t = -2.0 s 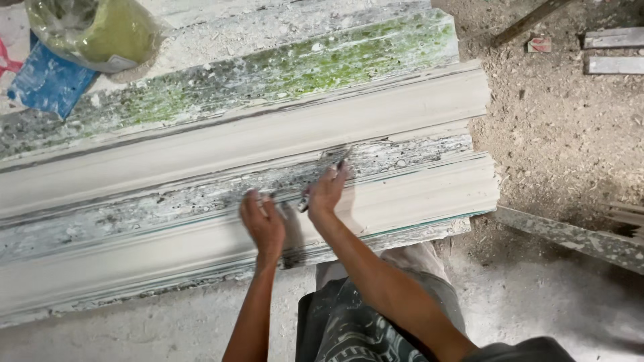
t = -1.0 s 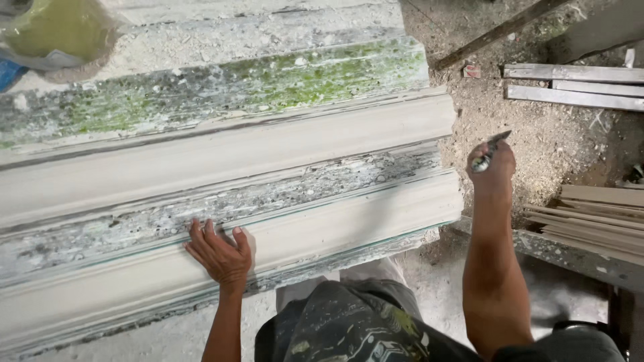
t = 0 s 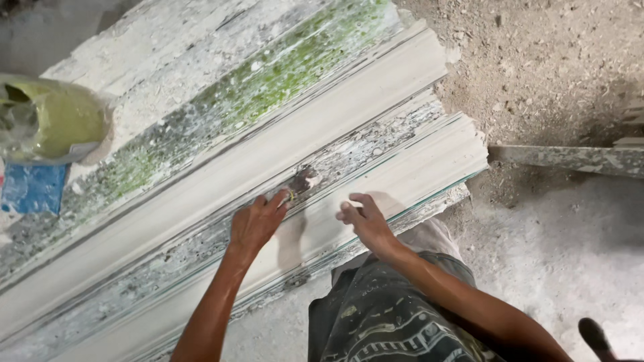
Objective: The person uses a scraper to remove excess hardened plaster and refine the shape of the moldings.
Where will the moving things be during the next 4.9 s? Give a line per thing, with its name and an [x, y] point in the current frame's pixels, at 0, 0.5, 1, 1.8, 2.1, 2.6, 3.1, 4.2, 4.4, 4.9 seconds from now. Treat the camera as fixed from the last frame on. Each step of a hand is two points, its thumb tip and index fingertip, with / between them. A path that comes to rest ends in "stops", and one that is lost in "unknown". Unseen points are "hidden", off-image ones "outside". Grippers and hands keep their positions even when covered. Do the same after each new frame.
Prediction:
metal hand scraper: [296, 187] [329, 157] [344, 150] [397, 130] [373, 140] [443, 119] [497, 91] [447, 117] [469, 111] [450, 89]
left hand: [282, 209]/[285, 193] [320, 175]/[320, 157] [334, 170]/[335, 152] [392, 144]/[390, 127] [369, 150]/[361, 143] [441, 127]/[431, 120] [489, 94]/[475, 101] [440, 116]/[418, 120] [461, 107]/[448, 112] [450, 88]/[432, 83]
right hand: [342, 203]/[351, 199] [467, 218]/[459, 219] [514, 241]/[506, 238] [524, 242]/[517, 241] [537, 239]/[527, 237] [534, 243]/[526, 241] [570, 235]/[559, 231] [588, 255]/[574, 248] [592, 256]/[572, 250] [577, 251]/[562, 247]

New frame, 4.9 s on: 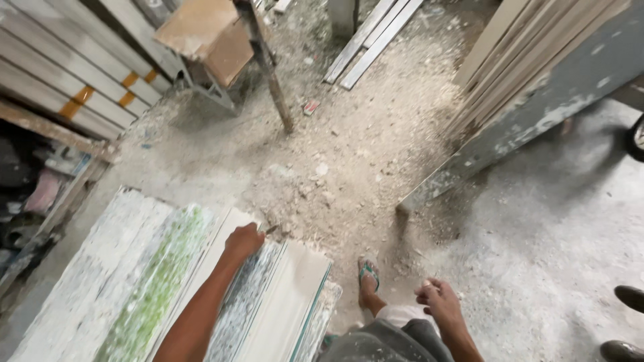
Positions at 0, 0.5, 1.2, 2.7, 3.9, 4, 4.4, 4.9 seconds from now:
metal hand scraper: [268, 231] [260, 264] [335, 291] [282, 246] outside outside outside outside
left hand: [263, 233]/[255, 235] [252, 261]/[257, 273] [300, 336]/[308, 345] outside outside outside outside outside
right hand: [427, 282]/[423, 282] [415, 280]/[414, 279] [328, 300]/[325, 293] [284, 243]/[280, 242] outside outside outside outside

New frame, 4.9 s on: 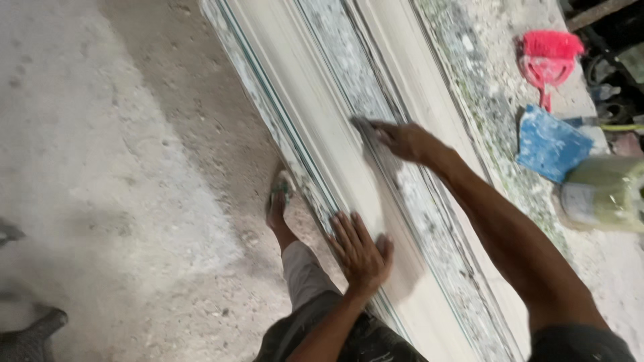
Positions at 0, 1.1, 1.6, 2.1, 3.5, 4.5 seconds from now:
metal hand scraper: [368, 128] outside outside [329, 9] outside outside
left hand: [391, 235]/[356, 214] outside outside outside outside outside
right hand: [375, 138]/[364, 125] outside outside [329, 28]/[336, 9] outside outside

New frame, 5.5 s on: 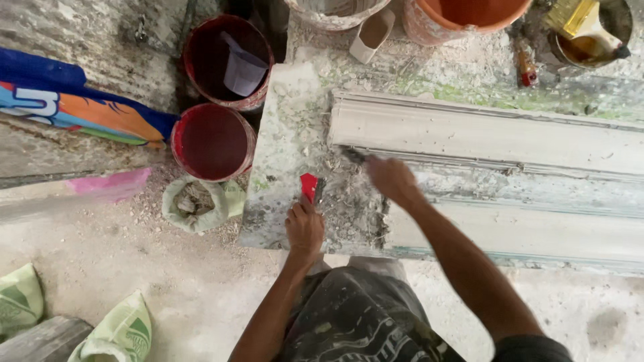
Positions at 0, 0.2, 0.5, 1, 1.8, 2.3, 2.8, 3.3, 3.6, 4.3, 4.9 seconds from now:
metal hand scraper: [358, 158] [368, 160] [355, 159] [509, 181] [499, 210] [546, 188] [546, 191] [546, 187] [629, 190] outside outside
red and gray flat shaping templates: [310, 193] [307, 194] [307, 197] [302, 199] [487, 21] [489, 36] [489, 36] [489, 36] [489, 36] [489, 36] hidden
left hand: [316, 218]/[302, 198] [309, 214]/[299, 200] [313, 212]/[301, 206] [310, 211]/[302, 214] [487, 44]/[475, 26] [441, 124]/[445, 105] [415, 146]/[419, 119] [471, 145]/[477, 114] [561, 151]/[567, 125] [569, 154]/[572, 131] outside
right hand: [372, 173]/[373, 168] [388, 180]/[383, 174] [369, 175]/[367, 173] [523, 193]/[521, 188] [500, 229]/[494, 220] [536, 190]/[534, 189] [527, 193]/[525, 193] [540, 193]/[538, 193] [614, 194]/[609, 193] outside outside

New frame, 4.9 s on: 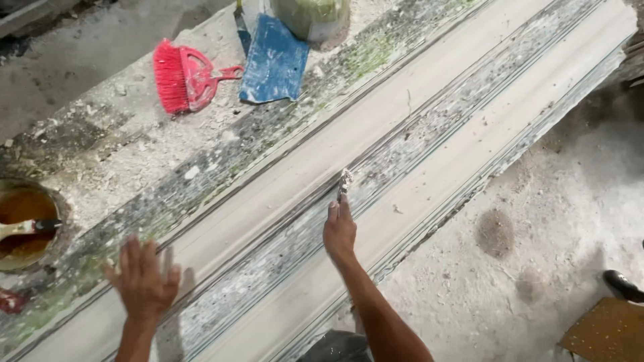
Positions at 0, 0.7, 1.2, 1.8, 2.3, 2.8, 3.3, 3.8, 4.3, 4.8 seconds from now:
metal hand scraper: [342, 190] [473, 79] [480, 67] [530, 33] outside outside outside outside [486, 8] outside
left hand: [175, 263]/[148, 236] [392, 104]/[375, 85] [393, 103]/[373, 83] [398, 101]/[373, 84] [390, 98]/[366, 96] [431, 68]/[396, 85] [432, 68]/[402, 85] [428, 83]/[404, 93] [405, 101]/[395, 123] [405, 94]/[385, 120]
right hand: [339, 198]/[347, 189] [467, 91]/[467, 86] [479, 71]/[478, 72] [535, 30]/[525, 37] outside outside outside outside outside/[480, 1] outside

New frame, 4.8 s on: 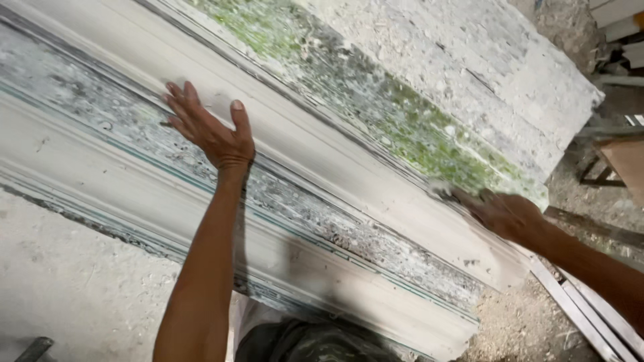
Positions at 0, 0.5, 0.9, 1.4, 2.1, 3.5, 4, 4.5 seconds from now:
metal hand scraper: [456, 196] [208, 40] [314, 95] [214, 41] outside outside outside outside
left hand: [241, 100]/[187, 82] [243, 102]/[186, 82] [229, 103]/[186, 80] outside outside outside outside outside
right hand: [463, 203]/[443, 182] [254, 51]/[234, 45] [333, 107]/[309, 81] [226, 49]/[215, 19] outside outside outside outside

